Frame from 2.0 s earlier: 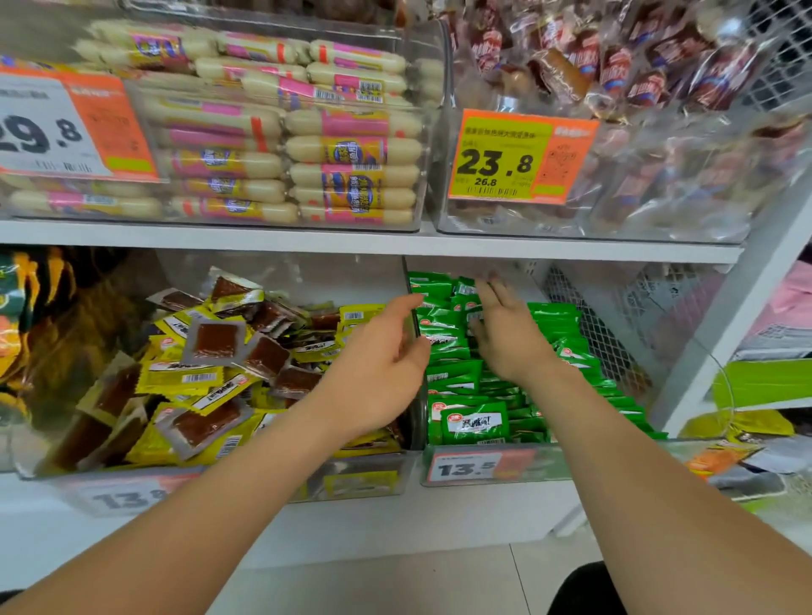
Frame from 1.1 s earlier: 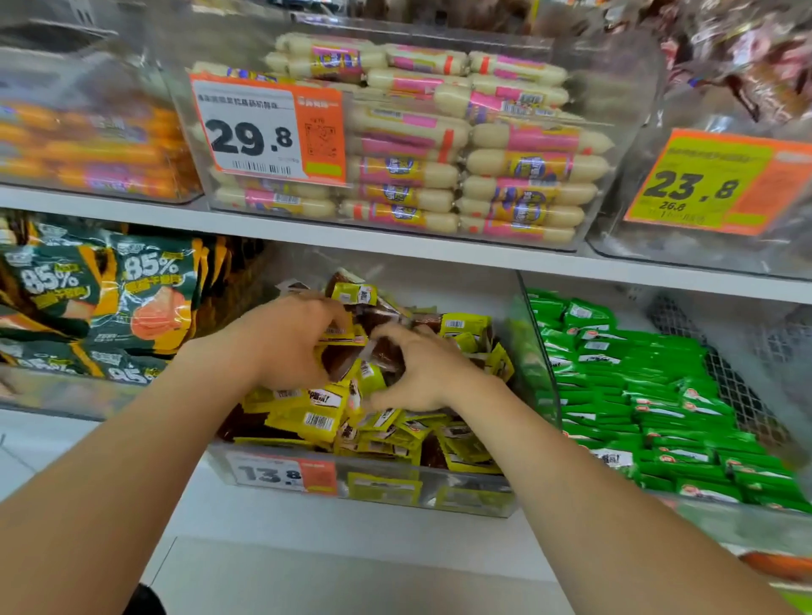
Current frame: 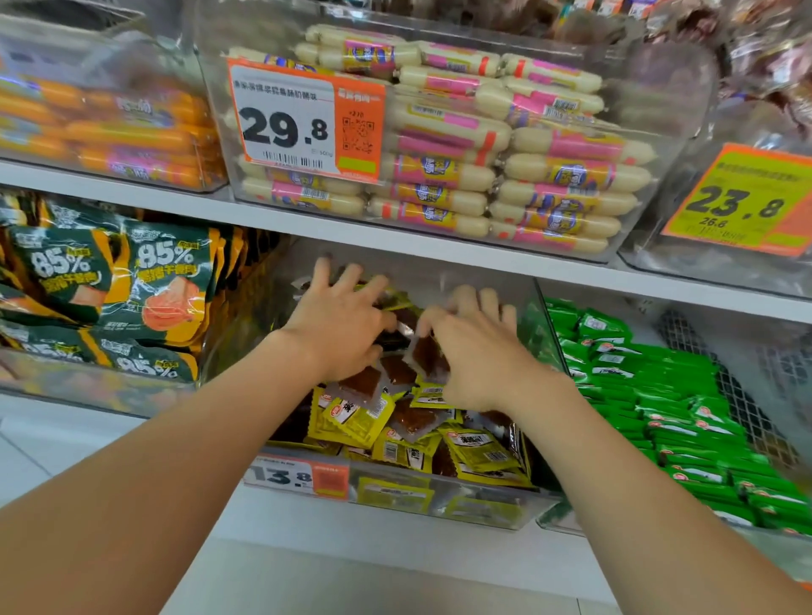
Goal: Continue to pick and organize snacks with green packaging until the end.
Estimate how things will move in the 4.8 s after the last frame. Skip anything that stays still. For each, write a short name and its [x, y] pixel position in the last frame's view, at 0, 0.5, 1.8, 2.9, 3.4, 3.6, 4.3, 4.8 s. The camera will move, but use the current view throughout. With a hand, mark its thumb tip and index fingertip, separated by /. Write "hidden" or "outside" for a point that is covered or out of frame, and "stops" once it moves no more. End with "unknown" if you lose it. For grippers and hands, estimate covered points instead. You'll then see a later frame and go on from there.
left hand: [388, 347]/[394, 318] [365, 331]/[369, 305] [349, 356]/[380, 315] [391, 387]/[417, 385] [384, 373]/[385, 348] [379, 389]/[393, 362] [407, 390]/[371, 381] [423, 324]/[420, 330]
right hand: [453, 384]/[424, 328] [417, 357]/[417, 354] [397, 396]/[398, 344] [428, 412]/[415, 356] [444, 430]/[449, 376] [449, 423]/[434, 409] [495, 344]/[489, 337] [457, 345]/[457, 332]

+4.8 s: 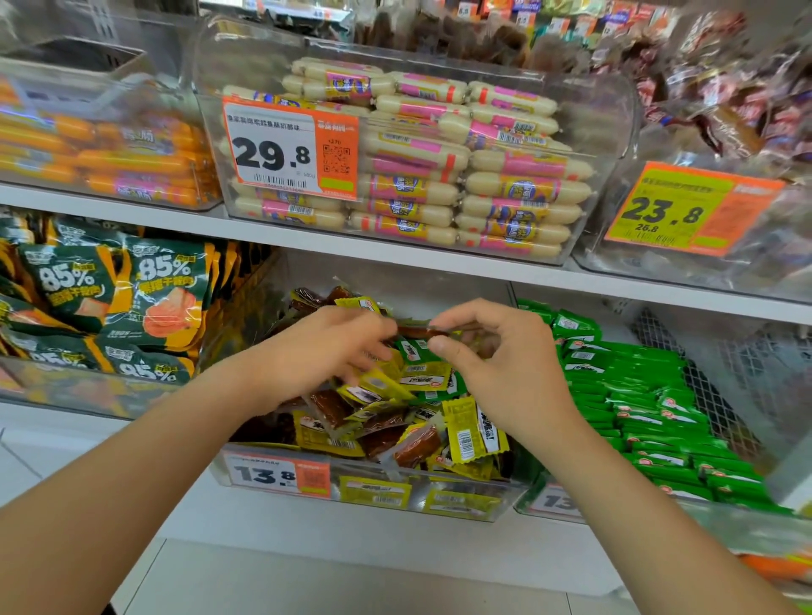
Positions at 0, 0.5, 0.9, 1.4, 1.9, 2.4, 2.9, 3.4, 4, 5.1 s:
green snack packet: hidden [363, 398] [360, 347] [361, 357] [354, 343] [346, 329] [345, 318] [338, 332] [344, 336] [370, 329]
green snack packet: [415, 350] [415, 350] [449, 344] [450, 352] [424, 354] [398, 355] [372, 319] [354, 323] hidden hidden
green snack packet: hidden hidden hidden hidden hidden hidden hidden [433, 386] [363, 334] hidden
green snack packet: hidden hidden hidden hidden hidden hidden hidden hidden [427, 360] [417, 321]
left hand: [401, 324]/[401, 331] [357, 382]/[362, 358] [348, 336]/[352, 308] [336, 340]/[362, 338] [399, 352]/[401, 346] [339, 312]/[356, 316] [364, 324]/[376, 296] [337, 324]/[343, 294] [358, 329]/[365, 309] [370, 323]/[381, 294]
right hand: [433, 343]/[431, 330] [411, 411]/[419, 353] [428, 380]/[430, 328] [444, 384]/[433, 305] [445, 398]/[430, 391] [408, 374]/[414, 346] [409, 329]/[411, 356] [430, 378]/[445, 368] [431, 331]/[418, 322] [422, 328]/[434, 289]

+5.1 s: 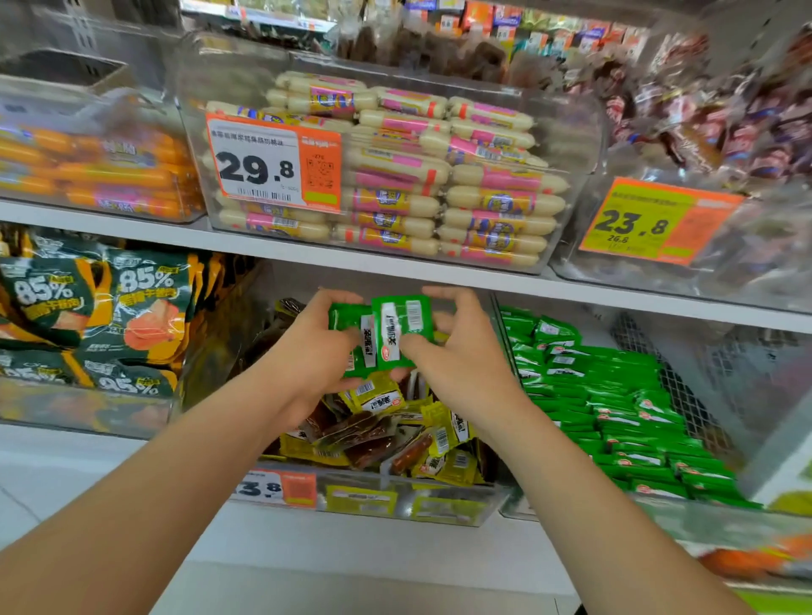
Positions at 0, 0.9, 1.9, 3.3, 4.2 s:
clear bin of green snack packets: [629, 418] [629, 418] [629, 418] [614, 411] [606, 400]
green snack packet: [402, 330] [498, 324] [553, 329] hidden hidden
left hand: [355, 332]/[367, 303] [431, 343]/[452, 322] [546, 424]/[521, 342] [565, 403]/[550, 352] [530, 371]/[526, 373]
right hand: [407, 337]/[419, 298] [495, 336]/[495, 299] [567, 389]/[555, 326] [633, 454]/[627, 440] [502, 363]/[507, 344]

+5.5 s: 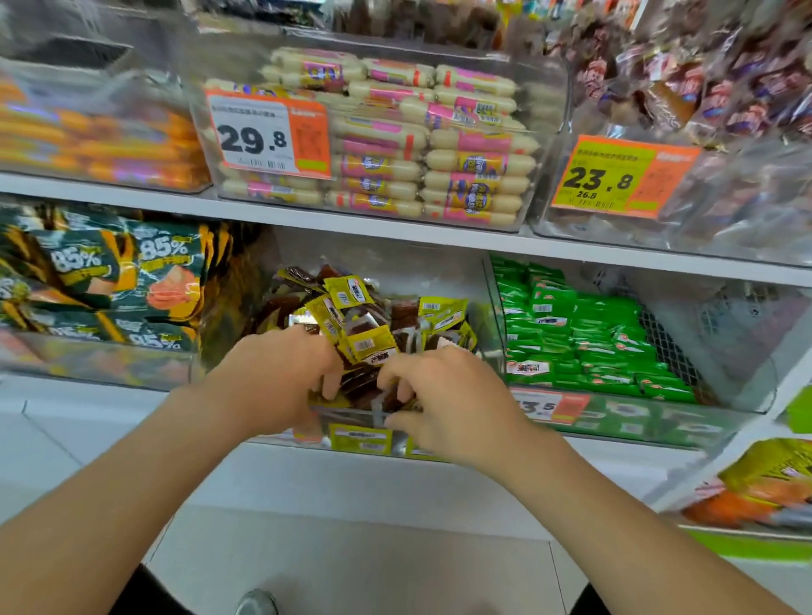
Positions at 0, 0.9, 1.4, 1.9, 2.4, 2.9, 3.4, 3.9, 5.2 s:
clear bin of yellow snack packets: [355, 355] [359, 332] stops
left hand: [324, 432]/[332, 391] [329, 317]/[319, 338] [275, 343]/[316, 353] [255, 307]/[292, 311] [321, 290]/[299, 261] [343, 283]/[346, 287] [385, 288]/[390, 294] [386, 327]/[381, 288] [550, 331]/[536, 331]
right hand: [380, 412]/[376, 379] [392, 346]/[412, 373] [348, 347]/[343, 337] [392, 338]/[377, 343] [334, 329]/[361, 293] [375, 301]/[371, 279] [359, 330]/[397, 292] [371, 341]/[393, 309] [565, 342]/[596, 329]

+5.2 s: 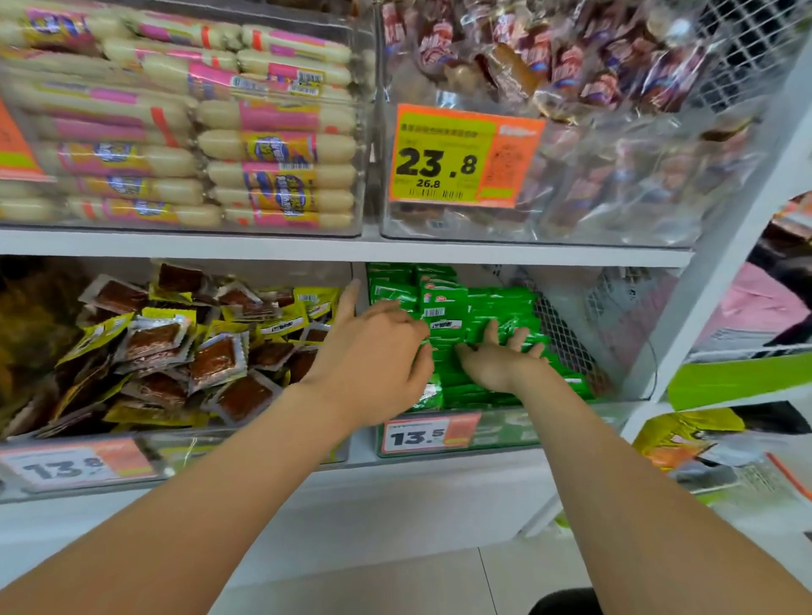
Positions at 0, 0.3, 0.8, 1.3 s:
left hand: [429, 346]/[420, 343] [418, 339]/[426, 335] [261, 355]/[242, 313] [224, 389]/[224, 362]
right hand: [460, 346]/[493, 325] [486, 336]/[491, 345] [268, 363]/[292, 337] [230, 414]/[237, 386]

